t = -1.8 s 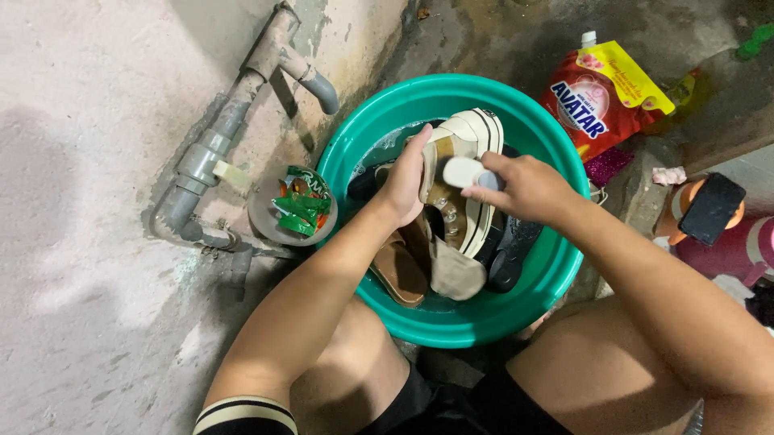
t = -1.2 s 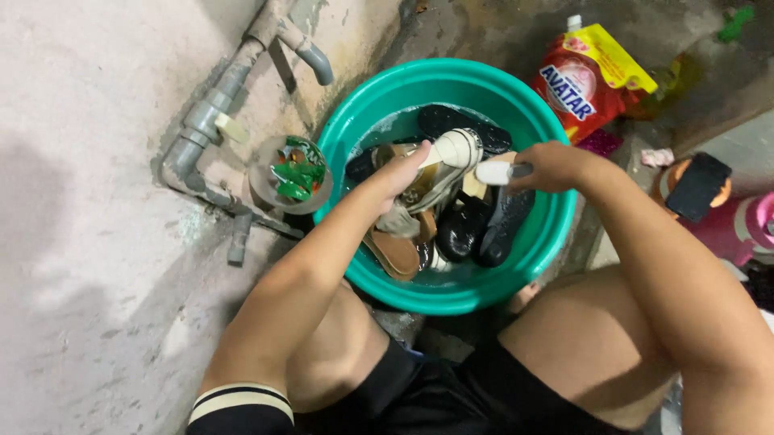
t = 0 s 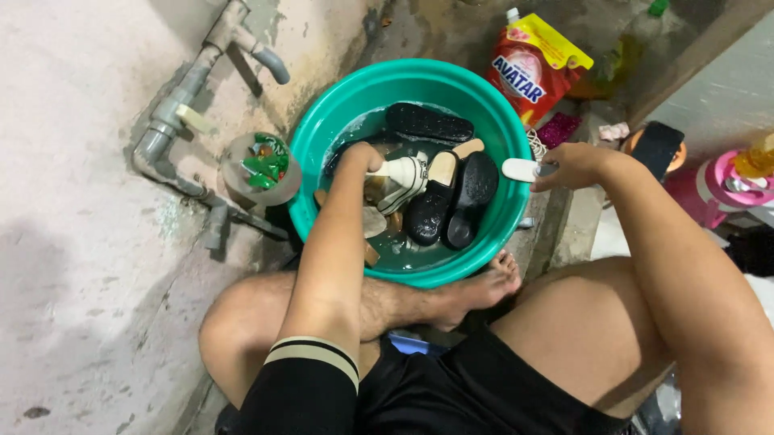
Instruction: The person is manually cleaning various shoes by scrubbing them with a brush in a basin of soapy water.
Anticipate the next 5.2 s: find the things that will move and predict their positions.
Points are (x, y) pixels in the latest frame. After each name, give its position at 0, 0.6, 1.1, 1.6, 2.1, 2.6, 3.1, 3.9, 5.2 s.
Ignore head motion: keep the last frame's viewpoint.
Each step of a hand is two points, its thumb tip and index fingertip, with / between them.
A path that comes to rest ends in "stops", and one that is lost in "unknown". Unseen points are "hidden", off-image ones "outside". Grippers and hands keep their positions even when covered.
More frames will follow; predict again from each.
tan canvas high-top sneaker with white sole: (387, 187) (370, 184) (387, 211) (376, 211) (377, 210) (386, 164) (383, 153) (366, 159) (367, 158)
white scrub brush with grey grip: (530, 170) (561, 194) (518, 194) (445, 171) (431, 182) (418, 165) (398, 144) (403, 162) (404, 163)
left hand: (375, 169)/(370, 162) (353, 169)/(344, 171) (376, 211)/(374, 207) (370, 223)/(368, 208) (382, 210)/(369, 210) (388, 170)/(387, 161) (364, 131)/(395, 139) (342, 125)/(361, 151) (349, 125)/(365, 157)
right hand: (525, 187)/(544, 165) (554, 212)/(571, 198) (513, 217)/(525, 195) (437, 186)/(445, 168) (431, 191)/(442, 183) (417, 170)/(429, 171) (396, 152)/(400, 133) (403, 171)/(405, 158) (405, 174)/(406, 154)

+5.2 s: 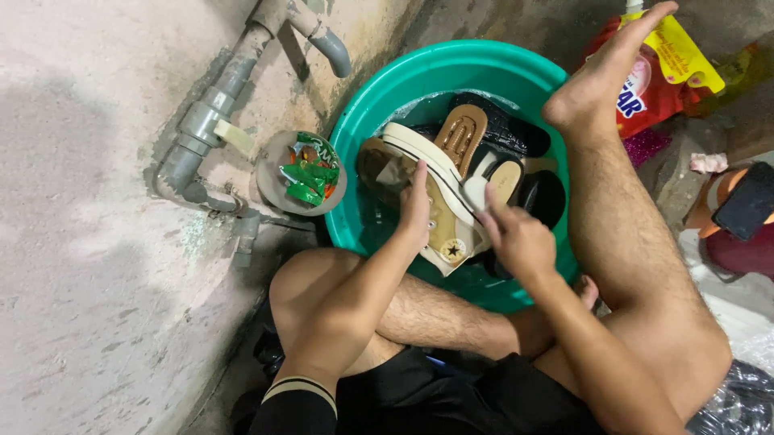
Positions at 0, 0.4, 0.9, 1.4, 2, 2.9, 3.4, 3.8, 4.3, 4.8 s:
tan canvas high-top sneaker with white sole: (440, 197) (448, 188) (457, 186) (453, 191) (455, 198) (437, 214) (461, 204) (488, 198) (481, 200) (474, 199)
white scrub brush with grey grip: (481, 202) (475, 212) (486, 198) (481, 205) (492, 190) (514, 197) (531, 187) (532, 181) (526, 184) (507, 193)
left hand: (428, 159)/(432, 187) (454, 159)/(455, 159) (457, 161)/(474, 165) (450, 163)/(459, 180) (452, 170)/(457, 183) (480, 246)/(461, 217) (483, 245)/(474, 204) (480, 243)/(473, 216) (471, 241)/(472, 200) (478, 201)/(464, 198)
right hand: (480, 218)/(485, 191) (470, 229)/(478, 188) (483, 210)/(494, 177) (478, 219)/(489, 189) (489, 203)/(503, 172) (510, 210)/(519, 180) (533, 204)/(533, 174) (540, 192)/(533, 171) (535, 196)/(533, 174) (511, 205)/(511, 187)

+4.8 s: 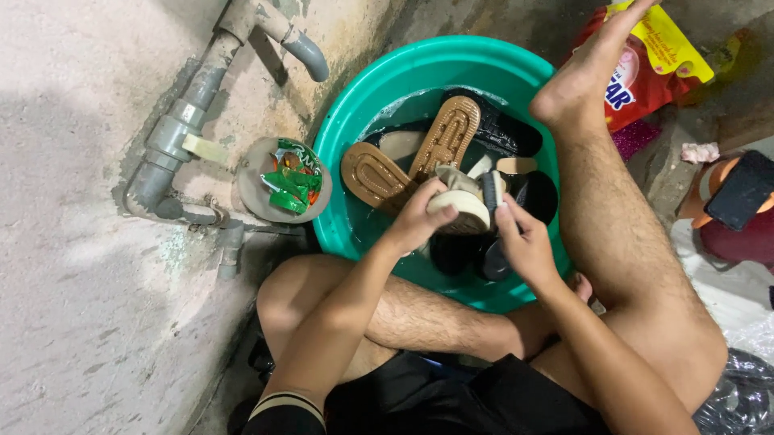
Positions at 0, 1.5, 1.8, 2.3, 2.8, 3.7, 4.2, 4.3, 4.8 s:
tan canvas high-top sneaker with white sole: (460, 205) (439, 199) (440, 194) (425, 195) (421, 197) (436, 214) (433, 220) stops
white scrub brush with grey grip: (495, 197) (476, 193) (480, 176) (460, 195) (454, 206) (463, 190) (456, 204) (463, 196) (449, 206)
left hand: (463, 208)/(450, 204) (436, 165)/(432, 163) (442, 152)/(449, 160) (411, 146)/(437, 165) (412, 180)/(424, 174) (439, 210)/(453, 172) (433, 215)/(450, 180) (431, 221)/(453, 182) (426, 216)/(450, 181)
right hand: (499, 210)/(499, 191) (484, 203)/(484, 188) (489, 190)/(484, 171) (470, 202)/(466, 183) (452, 215)/(455, 201) (463, 205)/(470, 180) (454, 221)/(460, 194) (464, 213)/(470, 190) (450, 220)/(455, 197)

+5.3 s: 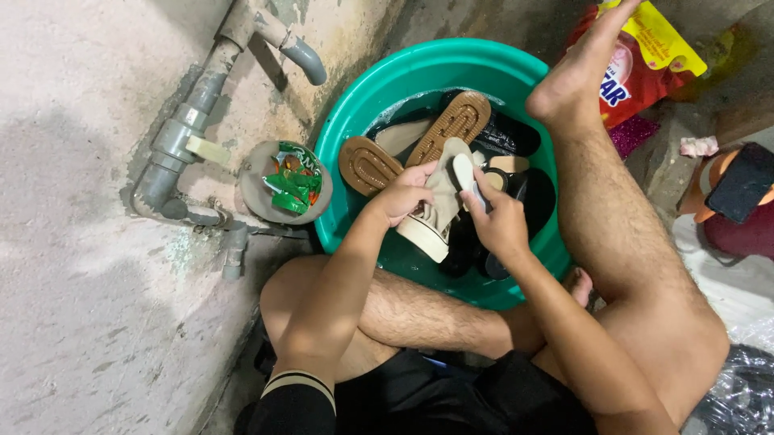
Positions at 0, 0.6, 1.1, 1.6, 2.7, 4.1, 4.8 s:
tan canvas high-top sneaker with white sole: (432, 211) (413, 190) (423, 189) (439, 204) (436, 209) (442, 208) (446, 215)
white scrub brush with grey grip: (468, 182) (450, 206) (458, 205) (473, 175) (481, 191) (470, 196) (472, 187)
left hand: (433, 210)/(455, 164) (409, 183)/(403, 164) (420, 150)/(425, 148) (433, 157)/(440, 153) (438, 166)/(446, 153) (451, 176)/(451, 169) (456, 163)/(461, 169)
right hand: (464, 195)/(474, 168) (447, 222)/(445, 221) (446, 218)/(450, 222) (477, 191)/(476, 167) (453, 206)/(468, 219) (463, 220)/(482, 165) (476, 208)/(476, 175)

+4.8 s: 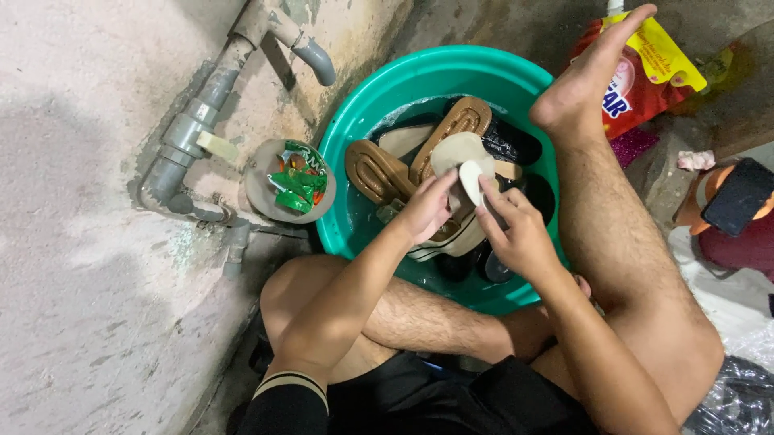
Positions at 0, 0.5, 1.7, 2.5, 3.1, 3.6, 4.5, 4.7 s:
white scrub brush with grey grip: (476, 191) (463, 193) (499, 186) (467, 202) (451, 204) (469, 185) (449, 196) (441, 204)
left hand: (462, 167)/(466, 173) (446, 162)/(472, 169) (432, 153)/(456, 151) (439, 195)/(444, 179) (437, 168)/(434, 167) (441, 163)/(455, 161) (433, 159)/(453, 152) (431, 158)/(452, 149)
right hand: (480, 212)/(481, 180) (465, 216)/(465, 188) (480, 207)/(501, 189) (467, 222)/(473, 188) (452, 224)/(455, 194) (468, 209)/(474, 178) (449, 214)/(454, 186) (439, 223)/(442, 191)

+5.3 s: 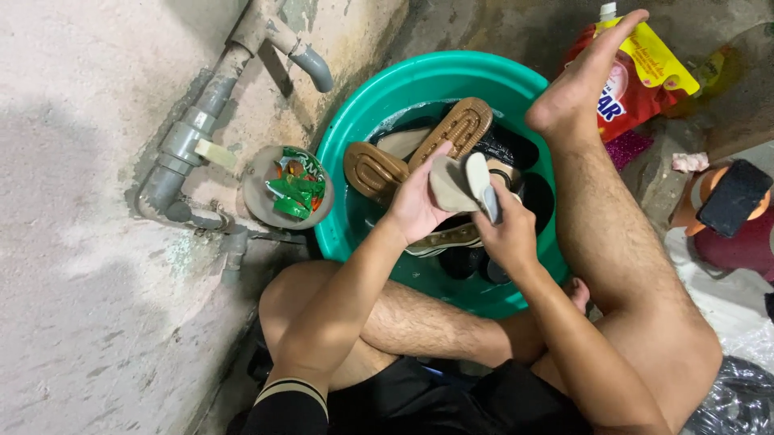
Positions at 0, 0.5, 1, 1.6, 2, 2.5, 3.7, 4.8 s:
white scrub brush with grey grip: (483, 188) (508, 174) (491, 193) (491, 188) (505, 185) (508, 178) (481, 189) (515, 190)
left hand: (434, 157)/(449, 141) (473, 187)/(471, 196) (448, 181)/(453, 180) (456, 178)/(460, 178) (474, 194)/(457, 206) (463, 184)/(466, 193) (450, 173)/(457, 185) (466, 177)/(467, 184)
right hand: (472, 209)/(489, 173) (495, 191)/(496, 188) (492, 207)/(495, 183) (471, 206)/(479, 215) (488, 195)/(493, 208) (498, 189)/(516, 167) (481, 200)/(490, 166) (488, 197)/(496, 205)

